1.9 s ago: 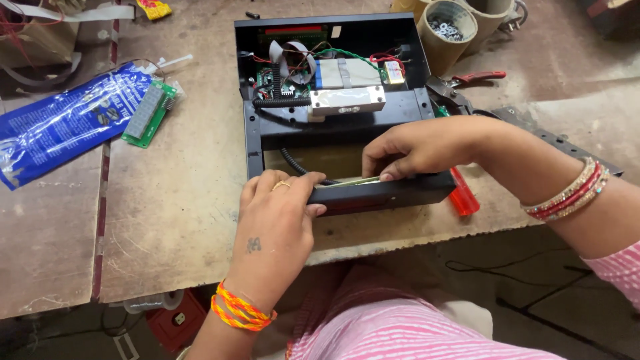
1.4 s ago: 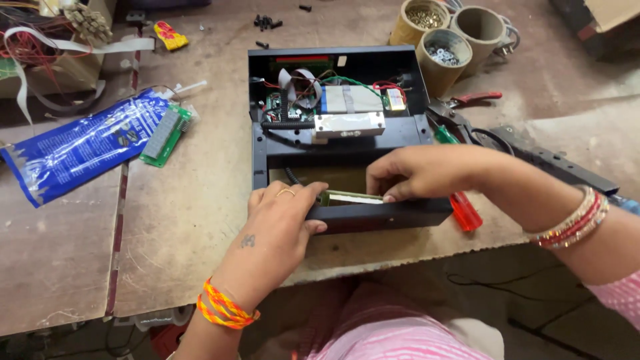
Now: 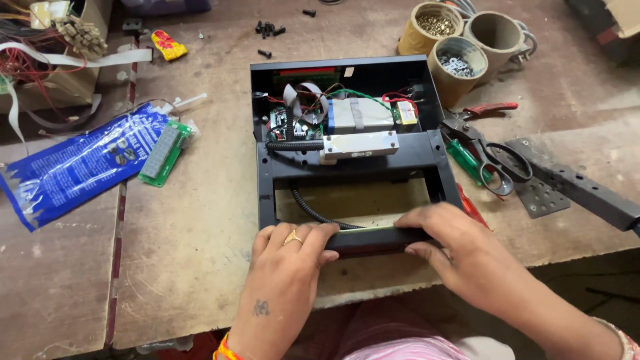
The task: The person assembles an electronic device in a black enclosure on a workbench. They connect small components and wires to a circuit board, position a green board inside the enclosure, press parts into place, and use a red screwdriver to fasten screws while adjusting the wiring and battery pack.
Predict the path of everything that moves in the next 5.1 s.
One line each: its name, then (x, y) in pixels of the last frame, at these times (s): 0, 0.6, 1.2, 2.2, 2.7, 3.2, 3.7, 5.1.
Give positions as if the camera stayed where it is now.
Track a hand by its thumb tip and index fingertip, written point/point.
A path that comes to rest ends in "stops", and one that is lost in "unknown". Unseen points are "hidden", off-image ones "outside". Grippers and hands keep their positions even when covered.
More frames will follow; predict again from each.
green digit display board: (364, 229) (370, 228) (400, 203) (400, 211) (400, 215) (382, 192) (388, 179) (383, 193)
left hand: (331, 252)/(332, 227) (331, 250)/(341, 230) (407, 245)/(399, 222) (398, 215)/(393, 214) (396, 212)/(394, 210) (382, 172)/(381, 166) (411, 195)/(395, 181) (390, 202)/(374, 188)
right hand: (413, 250)/(405, 224) (411, 255)/(407, 227) (417, 254)/(413, 224) (431, 252)/(439, 234) (430, 251)/(438, 229) (436, 205)/(432, 171) (411, 201)/(412, 194) (411, 200)/(399, 178)

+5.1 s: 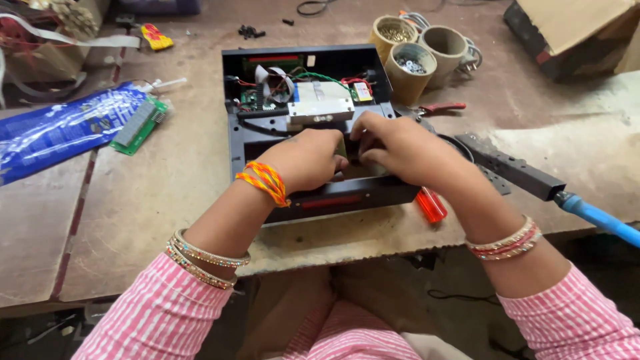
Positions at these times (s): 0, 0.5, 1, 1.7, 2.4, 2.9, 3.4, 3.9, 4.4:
green digit display board: (341, 153) (361, 170) (363, 172) (339, 185) hidden hidden (334, 188) (344, 183) (341, 186)
left hand: (347, 160)/(335, 152) (361, 176)/(360, 175) (359, 177)/(365, 191) (357, 185)/(368, 192) (368, 180)/(369, 199) (366, 177)/(372, 191) (364, 181)/(362, 187) (368, 179)/(371, 194) (367, 182)/(377, 192)
right hand: (366, 158)/(355, 139) (371, 209)/(375, 177) (374, 199)/(379, 178) (378, 199)/(382, 178) (374, 203)/(381, 181) (376, 200)/(383, 178) (372, 205)/(381, 182) (381, 198)/(390, 175) (380, 202)/(387, 177)

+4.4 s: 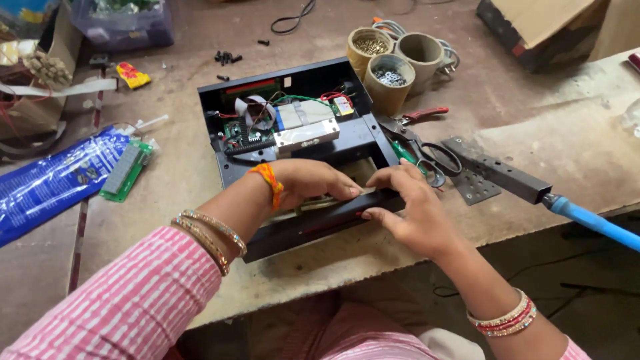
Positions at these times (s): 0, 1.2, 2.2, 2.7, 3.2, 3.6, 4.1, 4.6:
black metal enclosure with electronics: (303, 155) (302, 145) (295, 154) (291, 154) (292, 150) (294, 153) (303, 169) (304, 170)
green digit display board: (328, 202) (354, 191) hidden hidden hidden hidden hidden hidden
left hand: (354, 194)/(365, 202) (350, 198)/(366, 199) (347, 207)/(358, 210) (338, 210)/(351, 205) (345, 217)/(350, 205) (348, 228)/(339, 213) (357, 230)/(346, 212) (359, 232)/(347, 211)
right hand: (368, 215)/(372, 191) (363, 211)/(368, 186) (360, 217)/(365, 193) (356, 218)/(360, 195) (363, 220)/(361, 197) (367, 222)/(361, 200) (366, 229)/(367, 209) (371, 227)/(368, 202)

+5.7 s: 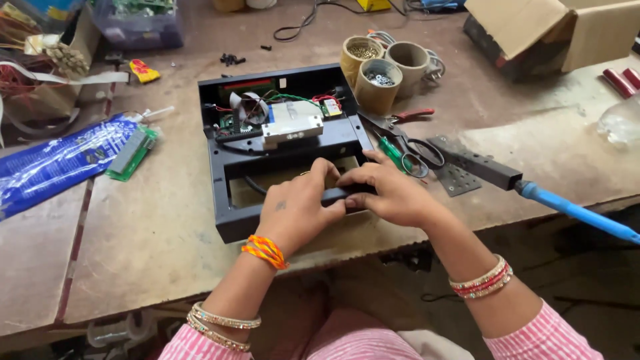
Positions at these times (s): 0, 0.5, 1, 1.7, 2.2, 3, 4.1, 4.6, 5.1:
left hand: (347, 208)/(330, 180) (345, 208)/(330, 193) (345, 207)/(326, 193) (344, 200)/(329, 185) (344, 203)/(330, 188) (349, 206)/(329, 188) (351, 213)/(328, 188) (346, 212)/(325, 188) (342, 206)/(321, 185)
right hand: (351, 208)/(343, 192) (353, 207)/(350, 189) (359, 104)/(355, 103) (362, 55)/(363, 52) (367, 53)/(362, 46) (351, 184)/(346, 181) (353, 197)/(346, 196) (350, 201)/(345, 201) (345, 191)/(342, 192)

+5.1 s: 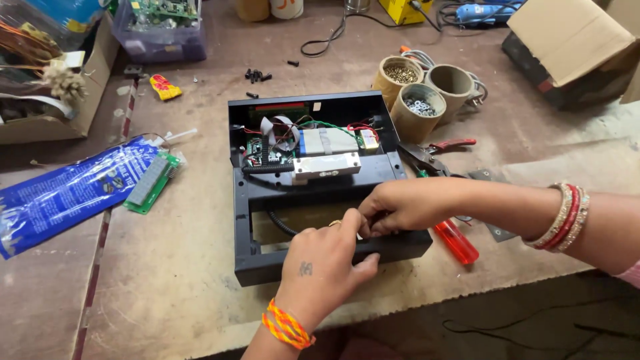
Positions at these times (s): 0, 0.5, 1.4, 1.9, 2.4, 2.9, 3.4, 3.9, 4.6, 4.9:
left hand: (376, 259)/(352, 232) (373, 253)/(353, 228) (371, 265)/(352, 245) (374, 274)/(353, 256) (356, 225)/(351, 230) (357, 227)/(351, 229) (362, 226)/(355, 233) (375, 266)/(353, 250) (375, 261)/(356, 241) (322, 264)/(311, 239)
right hand: (377, 237)/(373, 236) (375, 237)/(368, 235) (380, 233)/(371, 233) (382, 236)/(372, 235) (378, 231)/(371, 226) (372, 230)/(374, 224) (371, 235)/(365, 231) (377, 239)/(368, 235) (367, 236)/(357, 229) (348, 233)/(340, 229)

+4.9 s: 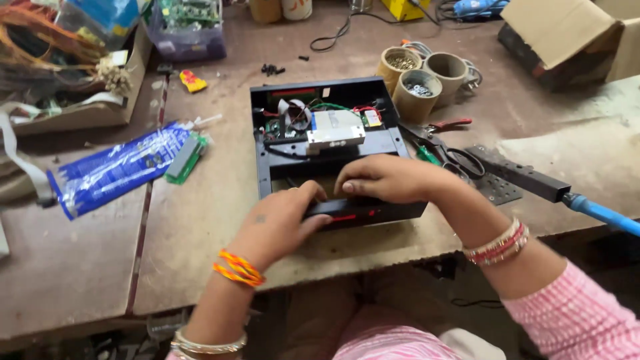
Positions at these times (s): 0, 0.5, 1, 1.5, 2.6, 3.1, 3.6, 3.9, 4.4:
left hand: (327, 219)/(317, 199) (316, 228)/(315, 206) (318, 231)/(315, 213) (320, 226)/(317, 209) (325, 218)/(319, 208) (320, 226)/(316, 203) (316, 223)/(317, 210) (313, 223)/(313, 211) (315, 223)/(310, 210)
right hand: (349, 194)/(343, 193) (342, 217)/(335, 203) (336, 197)/(331, 208) (352, 208)/(337, 212) (352, 212)/(341, 218) (350, 209)/(338, 211) (346, 220)/(331, 214) (335, 228)/(325, 209) (332, 227)/(324, 206)

